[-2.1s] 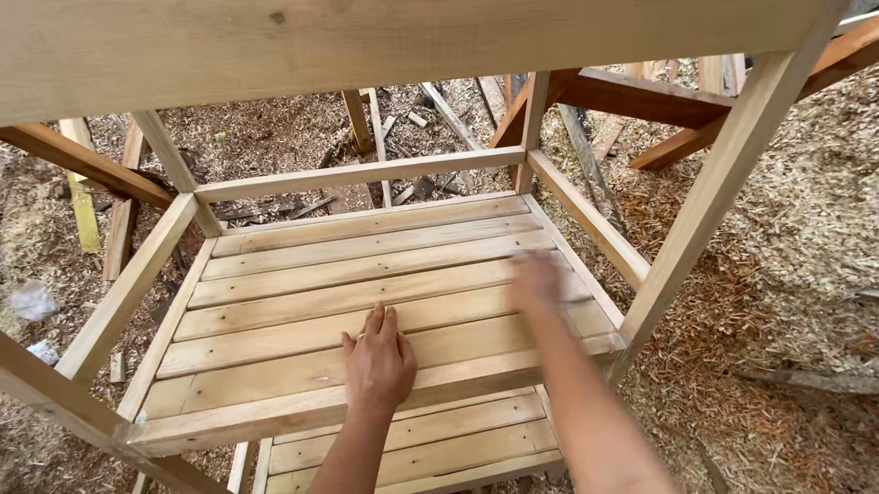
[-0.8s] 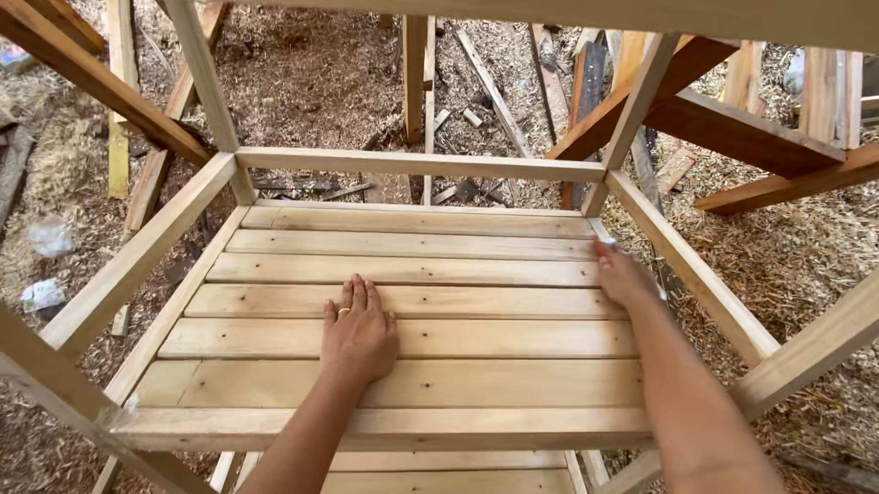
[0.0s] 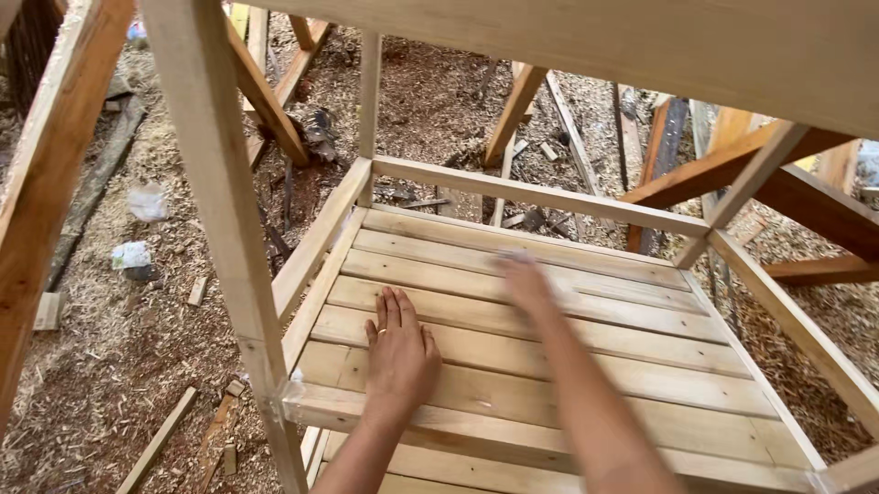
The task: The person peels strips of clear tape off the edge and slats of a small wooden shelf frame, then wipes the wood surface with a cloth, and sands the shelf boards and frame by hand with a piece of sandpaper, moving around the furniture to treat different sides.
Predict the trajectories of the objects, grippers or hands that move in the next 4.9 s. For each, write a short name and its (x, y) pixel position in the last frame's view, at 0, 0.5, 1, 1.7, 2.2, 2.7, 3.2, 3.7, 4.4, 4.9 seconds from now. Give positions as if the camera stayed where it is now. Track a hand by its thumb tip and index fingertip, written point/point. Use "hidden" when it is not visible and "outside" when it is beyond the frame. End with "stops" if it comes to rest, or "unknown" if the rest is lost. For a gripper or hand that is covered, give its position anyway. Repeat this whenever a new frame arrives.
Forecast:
orange sandpaper with white backing: (544, 277) (562, 281) (424, 257) (347, 329) (314, 337) (394, 281) (404, 281) (410, 287) (420, 292) (419, 291)
left hand: (423, 328)/(395, 290) (385, 315)/(357, 284) (369, 328)/(337, 293) (374, 336)/(331, 289) (371, 335)/(328, 289) (364, 335)/(320, 290) (364, 336)/(331, 297) (364, 344)/(335, 298) (372, 343)/(361, 320) (372, 346)/(360, 318)
right hand: (501, 289)/(490, 265) (518, 268)/(501, 249) (385, 270)/(372, 257) (332, 349)/(313, 309) (341, 349)/(321, 314) (332, 290)/(326, 275) (349, 287)/(345, 275) (366, 309)/(355, 296) (372, 305)/(362, 292) (372, 302)/(362, 289)

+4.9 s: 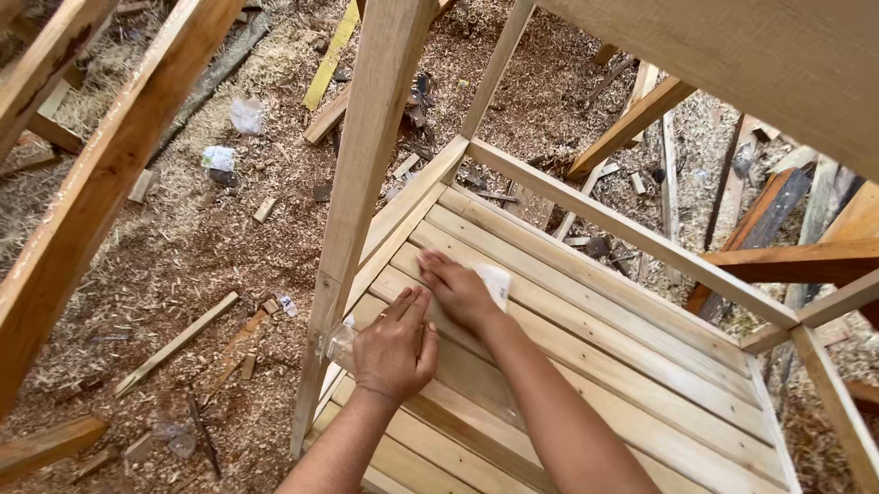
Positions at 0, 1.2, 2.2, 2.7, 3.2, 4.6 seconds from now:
orange sandpaper with white backing: (481, 285) (481, 328) outside (548, 479) (442, 408) (541, 423)
left hand: (428, 325)/(425, 294) (427, 330)/(426, 286) (434, 345)/(429, 292) (364, 419)/(376, 379) (323, 442)/(328, 405) (408, 438)/(422, 428)
right hand: (434, 281)/(428, 265) (441, 337)/(434, 312) outside/(664, 475) (478, 468)/(474, 426) (381, 399)/(383, 367) (498, 421)/(489, 406)

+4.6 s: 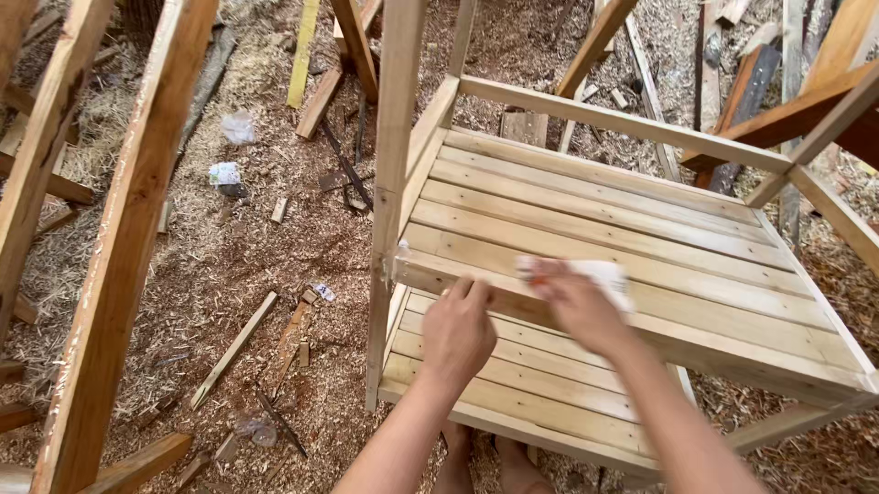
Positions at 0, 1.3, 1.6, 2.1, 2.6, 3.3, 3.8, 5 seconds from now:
orange sandpaper with white backing: (582, 281) (584, 245) (663, 254) (740, 284) (595, 242) (625, 233) (562, 232) (519, 184)
left hand: (479, 304)/(487, 294) (511, 238)/(484, 205) (505, 246)/(482, 217) (502, 247)/(478, 218) (502, 241)/(478, 201) (516, 226)/(499, 199) (513, 226)/(499, 201) (485, 187)/(473, 173)
right hand: (546, 288)/(535, 285) (553, 260)/(539, 246) (616, 254)/(610, 240) (670, 270)/(655, 263) (559, 251)/(547, 246) (588, 237)/(575, 229) (542, 243)/(531, 230) (499, 192)/(488, 178)

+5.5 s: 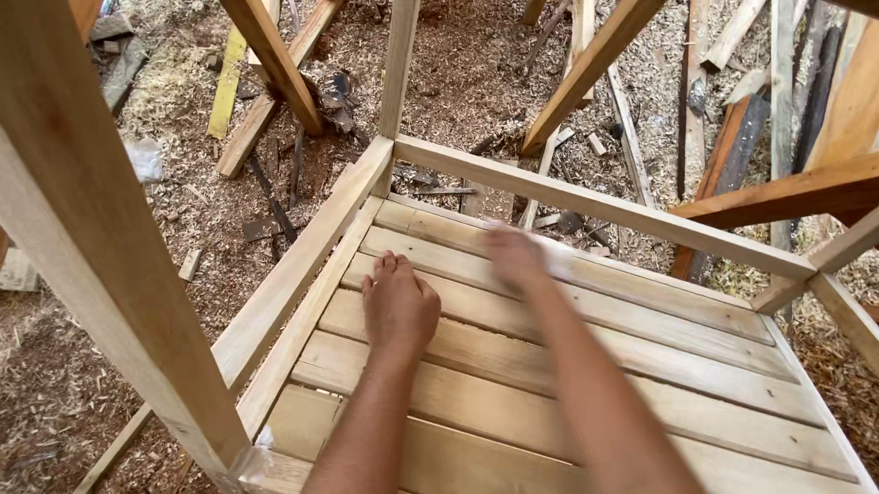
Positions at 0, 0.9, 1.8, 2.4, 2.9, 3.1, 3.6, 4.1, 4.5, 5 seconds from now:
orange sandpaper with white backing: (536, 250) (565, 249) (501, 247) (527, 257) (516, 248) (506, 253) (683, 359) (764, 397) (632, 299) (744, 319)
left hand: (413, 275)/(397, 255) (394, 264)/(370, 243) (421, 280)/(400, 246) (422, 285)/(410, 254) (423, 275)/(406, 244) (414, 275)/(404, 244) (655, 370)/(640, 327) (677, 402)/(660, 352) (643, 373)/(611, 324) (642, 374)/(608, 326)
right hand: (490, 254)/(488, 242) (494, 232)/(489, 229) (465, 256)/(455, 241) (481, 254)/(478, 250) (479, 255)/(469, 239) (462, 254)/(448, 246) (651, 367)/(638, 340) (710, 380)/(694, 362) (636, 304)/(611, 293) (671, 305)/(653, 296)

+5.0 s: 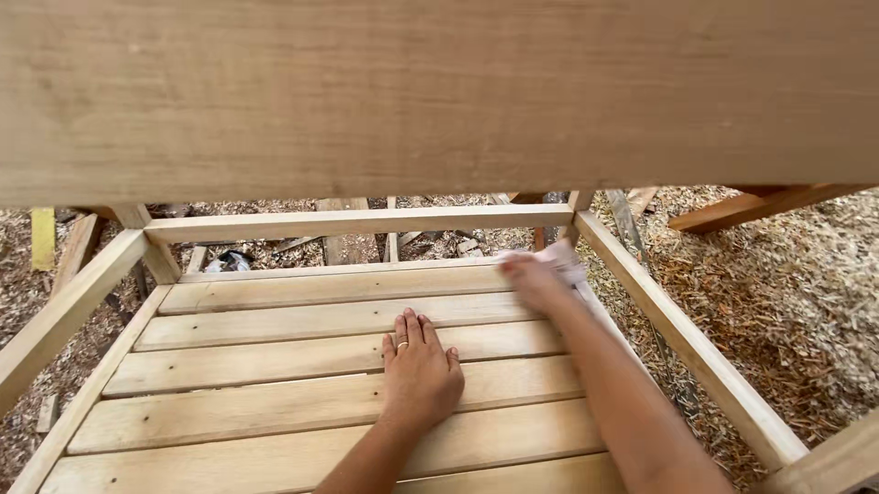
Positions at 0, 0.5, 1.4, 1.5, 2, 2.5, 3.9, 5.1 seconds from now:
orange sandpaper with white backing: (549, 262) (572, 286) (641, 337) (682, 373) (629, 316) (628, 349) (649, 342) (701, 335)
left hand: (451, 349)/(418, 315) (453, 349)/(420, 317) (660, 343)/(649, 333) (698, 381)/(671, 363) (647, 332)/(640, 339) (642, 354)/(632, 353) (705, 375)/(706, 352) (554, 387)/(530, 347)
right hand: (487, 273)/(478, 270) (573, 303)/(561, 301) outside outside (758, 355)/(727, 356) (737, 380)/(744, 376) (800, 332)/(766, 313) (692, 357)/(666, 366)

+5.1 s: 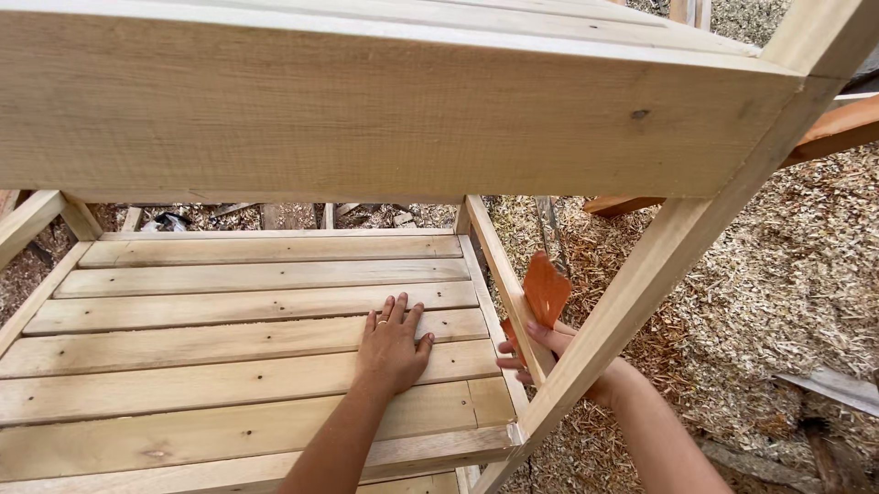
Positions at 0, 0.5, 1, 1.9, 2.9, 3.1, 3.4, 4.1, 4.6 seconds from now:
orange sandpaper with white backing: (541, 295) (545, 285) (517, 247) (637, 351) (503, 290) (499, 257) (477, 202) hidden hidden
left hand: (429, 335)/(417, 303) (429, 336)/(417, 304) (428, 337)/(417, 305) (433, 335)/(421, 303) (385, 327)/(376, 291) (384, 320)/(374, 283) stops
right hand: (528, 311)/(517, 320) (522, 297)/(512, 298) (505, 268)/(500, 279) (618, 356)/(600, 357) (504, 295)/(542, 287) (511, 269)/(533, 257) (481, 220)/(499, 206) (458, 200)/(487, 186) (453, 202)/(480, 185)

